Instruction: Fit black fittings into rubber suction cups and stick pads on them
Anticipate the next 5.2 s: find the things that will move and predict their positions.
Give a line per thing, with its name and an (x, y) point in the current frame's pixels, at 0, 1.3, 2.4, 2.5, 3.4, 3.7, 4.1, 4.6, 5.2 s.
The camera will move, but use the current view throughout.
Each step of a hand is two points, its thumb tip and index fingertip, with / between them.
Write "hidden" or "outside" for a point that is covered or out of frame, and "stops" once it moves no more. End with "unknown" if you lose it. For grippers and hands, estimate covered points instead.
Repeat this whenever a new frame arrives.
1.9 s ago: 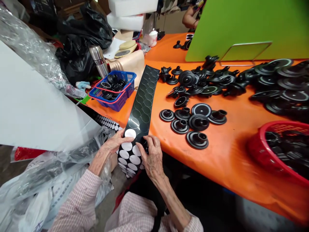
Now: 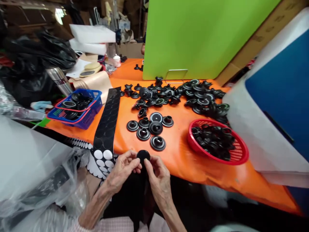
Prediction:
black suction cup with fitting: (157, 142) (151, 154) (149, 155) (149, 155) (147, 155) (144, 154) (109, 133) (108, 138) (108, 146)
round black adhesive pad: (143, 156) (152, 154) (149, 154) (149, 155) (146, 154) (142, 154) (103, 133) (103, 137) (104, 145)
left hand: (141, 158)/(141, 158) (152, 158)/(154, 147) (146, 158)/(151, 151) (147, 159)/(152, 150) (147, 154)/(146, 149) (142, 151)/(144, 148) (101, 133)/(105, 124) (100, 141)/(104, 131) (103, 150)/(104, 141)
right hand: (146, 160)/(146, 157) (161, 154)/(158, 158) (156, 155)/(155, 159) (156, 155)/(154, 159) (152, 156)/(156, 156) (149, 151)/(149, 154) (112, 131)/(111, 131) (111, 135)/(110, 135) (108, 148)/(108, 144)

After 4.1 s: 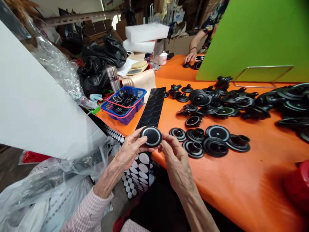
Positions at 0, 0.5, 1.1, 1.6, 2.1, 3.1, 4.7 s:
long strip of black adhesive pads: (149, 120) (149, 120) (149, 120) (149, 120) (149, 120) (146, 130) (147, 132)
black suction cup with fitting: (151, 136) (149, 141) (148, 149) (148, 152) (124, 95) hidden hidden
round black adhesive pad: (151, 136) (149, 141) (148, 149) (148, 152) (124, 95) hidden hidden
round black adhesive pad: hidden hidden hidden hidden hidden (140, 146) (229, 172)
left hand: (150, 136)/(152, 127) (147, 144)/(149, 133) (148, 155)/(147, 144) (146, 152)/(147, 145) (123, 103)/(121, 103) (136, 150)/(137, 149) (144, 130)/(142, 135)
right hand: (162, 138)/(159, 136) (160, 142)/(156, 140) (154, 155)/(152, 149) (149, 152)/(148, 153) unknown

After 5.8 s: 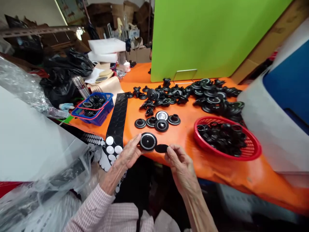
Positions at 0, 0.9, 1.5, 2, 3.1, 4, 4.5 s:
black suction cup with fitting: (148, 141) (150, 153) (150, 155) (146, 155) (169, 131) stops
round black adhesive pad: (162, 148) (151, 153) (150, 155) (146, 155) (171, 131) stops
round black adhesive pad: hidden hidden hidden hidden (121, 140) (117, 141) (127, 137)
left hand: (141, 133)/(147, 135) (147, 152)/(154, 150) (148, 155)/(155, 153) (149, 159)/(149, 151) (113, 140)/(115, 135) (111, 140)/(113, 135) (108, 141)/(105, 139)
right hand: (166, 146)/(166, 150) (160, 156)/(157, 158) (159, 159)/(158, 162) (155, 159)/(154, 162) (118, 143)/(118, 139) (114, 144)/(115, 141) (130, 137)/(128, 141)

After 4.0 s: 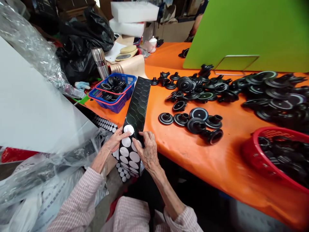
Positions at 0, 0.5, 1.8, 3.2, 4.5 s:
black suction cup with fitting: (199, 114) (199, 114) (181, 128) (171, 139) (178, 149)
round black adhesive pad: (139, 135) (152, 134) (205, 156) (203, 142) (181, 150)
left hand: (132, 133)/(133, 127) (128, 133)/(124, 130) (184, 125)/(180, 125) (177, 142)/(172, 133) (181, 156)/(180, 141)
right hand: (136, 139)/(137, 135) (158, 134)/(153, 139) (215, 157)/(207, 152) (211, 146)/(211, 139) (192, 152)/(188, 155)

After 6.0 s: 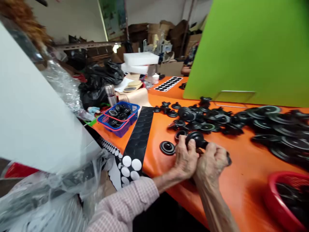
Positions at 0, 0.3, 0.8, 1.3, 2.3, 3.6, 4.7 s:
black suction cup with fitting: (198, 160) (198, 160) (168, 155) hidden hidden hidden hidden
black suction cup with fitting: (195, 140) (160, 135) (156, 142) hidden hidden hidden hidden
black suction cup with fitting: (213, 153) (213, 153) (213, 153) (213, 153) (213, 153) (181, 179) (180, 188)
round black adhesive pad: (195, 139) (160, 135) hidden hidden hidden hidden hidden
round black adhesive pad: hidden hidden hidden hidden (139, 154) (213, 206) (185, 190)
left hand: (188, 137)/(188, 137) (158, 134)/(158, 134) (154, 138)/(155, 143) (117, 137)/(115, 141) (132, 155)/(129, 157) (187, 182)/(187, 170) (184, 192)/(188, 184)
right hand: (206, 139)/(203, 142) (213, 155)/(209, 151) (169, 140)/(168, 153) (135, 127)/(134, 130) (144, 162)/(138, 159) (227, 212)/(222, 215) (196, 193)/(193, 197)

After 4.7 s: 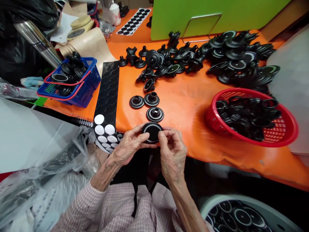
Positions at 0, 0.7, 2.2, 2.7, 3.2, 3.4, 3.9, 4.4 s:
black suction cup with fitting: (152, 133) (148, 132) (168, 101) stops
black suction cup with fitting: (137, 102) (137, 102) (137, 102) (135, 102) (148, 100) (142, 114) (148, 128) (149, 128)
round black adhesive pad: hidden hidden (125, 118) (154, 121) (169, 128) (164, 128) (149, 128) (149, 128)
left hand: (151, 135)/(155, 127) (150, 133)/(151, 125) (95, 123)/(89, 123) (147, 105)/(145, 105) (148, 85)/(148, 89) (147, 109)/(149, 107) (148, 134)/(151, 117) (149, 136)/(154, 121)
right hand: (162, 132)/(160, 136) (154, 133)/(157, 128) (126, 119)/(122, 121) (158, 119)/(155, 122) (176, 128)/(178, 116) (172, 128)/(172, 133) (160, 126)/(156, 131) (158, 127)/(155, 132)

